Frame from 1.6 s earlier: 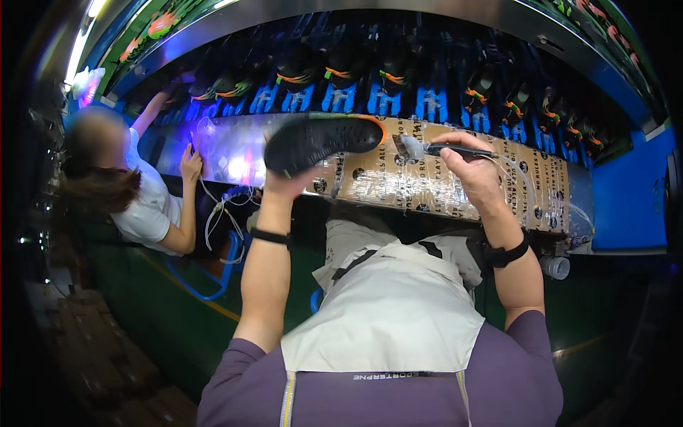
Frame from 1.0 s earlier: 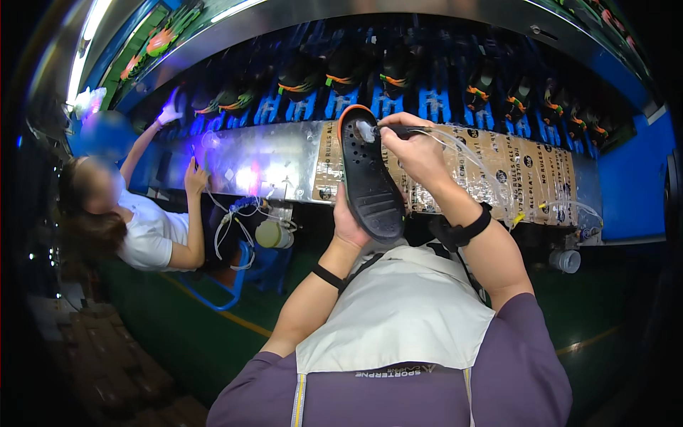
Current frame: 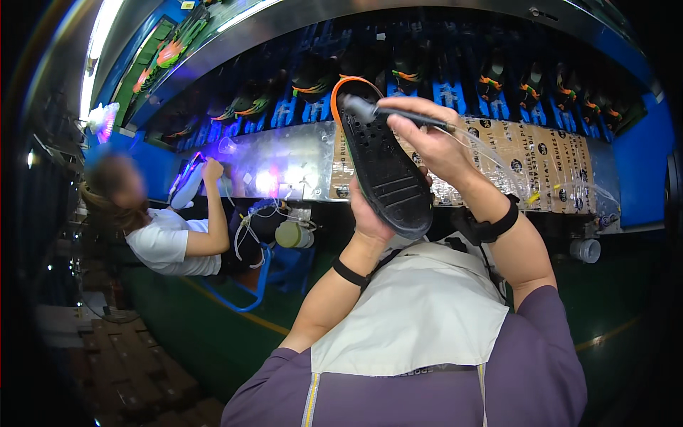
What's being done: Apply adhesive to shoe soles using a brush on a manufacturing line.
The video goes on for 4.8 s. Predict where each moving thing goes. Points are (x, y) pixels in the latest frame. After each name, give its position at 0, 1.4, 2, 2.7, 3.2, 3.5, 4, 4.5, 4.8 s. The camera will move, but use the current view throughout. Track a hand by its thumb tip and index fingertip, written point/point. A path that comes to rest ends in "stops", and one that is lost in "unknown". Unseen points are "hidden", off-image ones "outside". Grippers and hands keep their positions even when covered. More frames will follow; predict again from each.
glue brush with feed tube: (393, 114) (383, 198) (390, 173) (385, 152) (398, 189) (419, 158) (416, 153) (399, 204) (441, 135)
black sole with orange heel: (381, 160) (322, 124) (355, 104) (362, 106) (390, 130) (392, 136) (394, 137) (380, 145) (345, 153)
left hand: (356, 170)/(400, 151) (289, 143)/(353, 114) (299, 96)/(364, 88) (320, 95)/(369, 89) (348, 115)/(377, 117) (355, 120)/(380, 126) (359, 134)/(391, 136) (350, 145)/(385, 141) (321, 167)/(352, 149)
right hand: (388, 127)/(382, 107) (392, 217)/(368, 203) (403, 194)/(379, 172) (389, 170)/(379, 150) (410, 210)/(387, 196) (426, 186)/(403, 172) (418, 166)/(412, 149) (395, 212)/(380, 196) (441, 144)/(438, 125)

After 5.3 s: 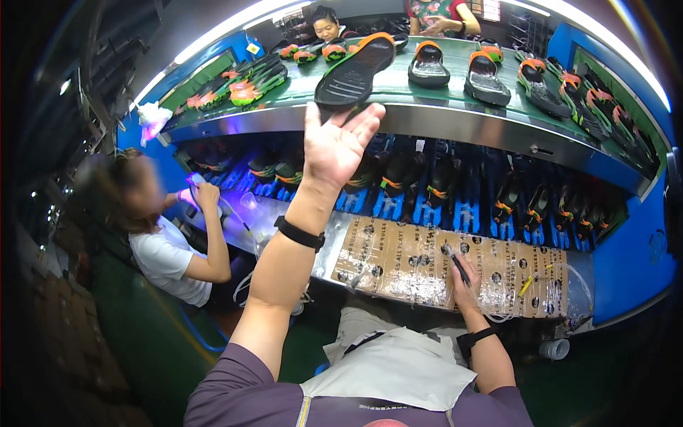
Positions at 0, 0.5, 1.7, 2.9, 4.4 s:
glue brush with feed tube: (457, 264) (452, 264) (449, 264) (399, 231) (382, 243)
black sole with orange heel: (259, 83) (259, 83) (255, 103) (387, 271) (367, 256)
left hand: (310, 103)/(360, 102) (357, 92)/(330, 71) (262, 111)/(248, 110) (356, 249)/(393, 244) (336, 236)/(370, 227)
right hand: (455, 269)/(457, 257) (451, 271)/(452, 259) (447, 270)/(448, 259) (396, 232)/(392, 226) (378, 252)/(375, 236)

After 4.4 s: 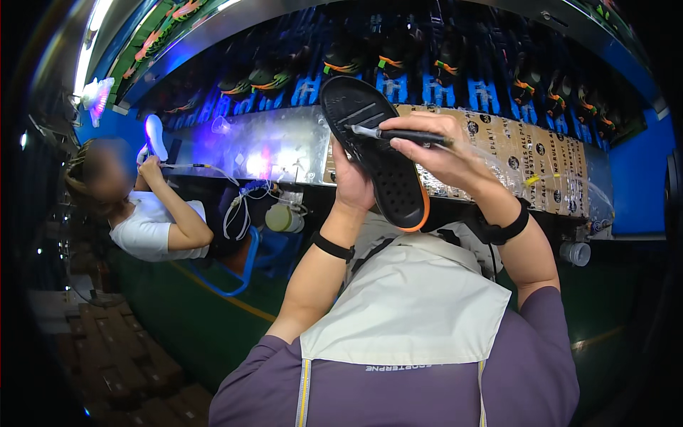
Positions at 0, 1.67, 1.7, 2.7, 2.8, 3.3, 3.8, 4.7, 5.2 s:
glue brush with feed tube: (395, 135) (401, 138) (401, 145) (424, 103) (422, 106) (395, 127) (465, 89) (401, 162) (413, 162)
black sole with orange heel: (376, 153) (397, 70) (399, 73) (312, 82) (320, 92) (329, 90) (338, 106) (330, 70) (401, 85)
left hand: (330, 135)/(371, 115) (367, 25)/(408, 42) (375, 27)/(413, 46) (273, 76)/(322, 53) (276, 88)/(312, 65) (285, 87)/(314, 67) (302, 94)/(336, 78) (272, 77)/(347, 50) (370, 45)/(408, 63)
right hand: (391, 147)/(383, 127) (401, 161)/(384, 142) (400, 153)/(384, 134) (425, 126)/(415, 101) (418, 131)/(412, 105) (393, 150)/(379, 119) (453, 100)/(455, 78) (409, 176)/(394, 157) (411, 176)/(395, 158)

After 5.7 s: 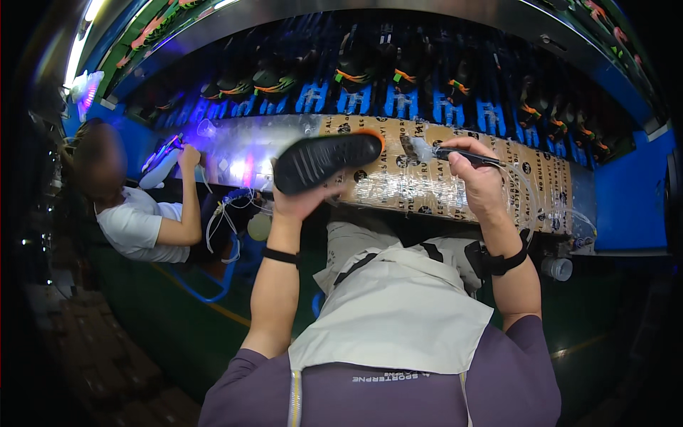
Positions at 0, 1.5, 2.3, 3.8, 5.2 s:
glue brush with feed tube: (448, 154) (363, 142) (372, 176) (392, 202) (406, 137)
black sole with orange heel: (327, 160) (365, 157) (350, 145) (379, 97) (371, 159)
left hand: (272, 158)/(319, 143) (336, 167)/(374, 149) (320, 159)/(357, 140) (320, 81)/(369, 85) (340, 152)/(384, 153)
right hand: (446, 159)/(441, 149) (368, 143)/(362, 123) (363, 179)/(357, 163) (399, 220)/(376, 202) (402, 149)/(395, 130)

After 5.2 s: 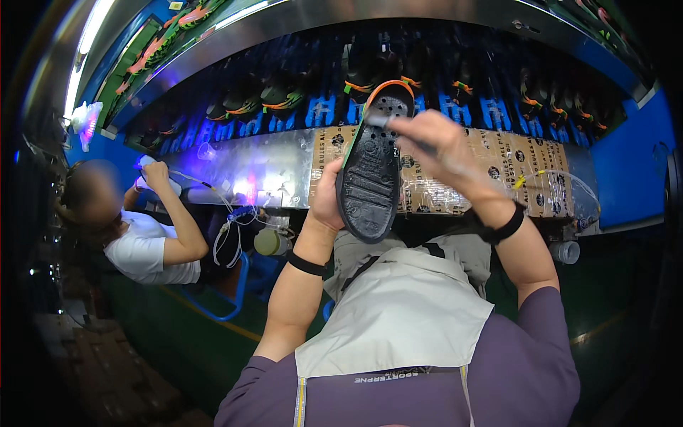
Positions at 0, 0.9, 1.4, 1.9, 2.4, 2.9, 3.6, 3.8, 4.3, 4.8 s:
glue brush with feed tube: (403, 131) (415, 153) (443, 150) (440, 159) (437, 163) (433, 164) (431, 163) (434, 163) (406, 148) (367, 131)
black sole with orange heel: (374, 162) (349, 146) (337, 156) outside outside outside outside outside hidden hidden
black sole with orange heel: hidden hidden outside outside outside outside (211, 14) (223, 44) (338, 165) (364, 177)
left hand: (343, 156)/(386, 153) (324, 157)/(348, 142) (299, 160)/(343, 147) (236, 1)/(274, 1) (229, 10)/(216, 2) (206, 6)/(204, 2) (218, 14)/(192, 16) (226, 44)/(220, 39) (298, 156)/(334, 138) (322, 161)/(360, 143)
right hand: (401, 144)/(392, 125) (408, 155)/(405, 154) (442, 153)/(442, 144) (437, 163)/(439, 151) (435, 168)/(435, 156) (432, 171)/(432, 157) (430, 168)/(430, 156) (433, 168)/(433, 157) (402, 149)/(396, 142) (362, 133)/(357, 128)

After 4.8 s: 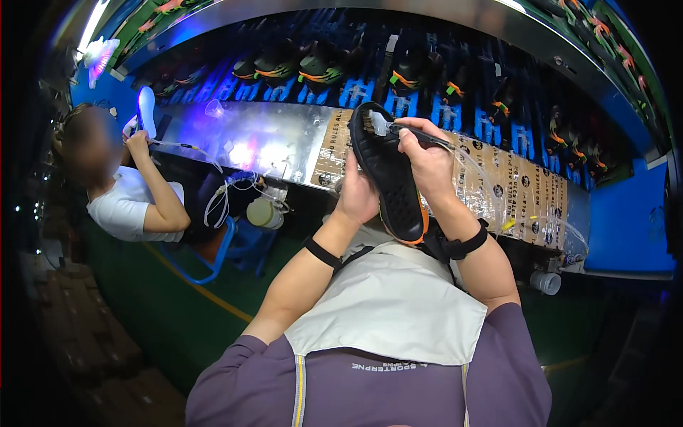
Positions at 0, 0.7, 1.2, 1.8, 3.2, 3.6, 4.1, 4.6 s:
glue brush with feed tube: (406, 130) (407, 132) (400, 146) (375, 184) (390, 179) (387, 168) (434, 147) (392, 132)
black sole with orange heel: (388, 174) (389, 171) (365, 158) (339, 139) (399, 90) (403, 95) (314, 143) (358, 174)
left hand: (348, 147)/(389, 138) (344, 143)/(387, 133) (322, 129)/(367, 121) (300, 120)/(354, 107) (362, 22)/(407, 43) (404, 37)/(409, 83) (260, 126)/(313, 122) (336, 173)/(372, 169)
right hand: (401, 132)/(396, 124) (398, 144)/(394, 128) (395, 158)/(387, 137) (373, 195)/(363, 181) (393, 195)/(373, 176) (388, 180)/(367, 161) (432, 149)/(427, 140) (385, 131)/(384, 129)

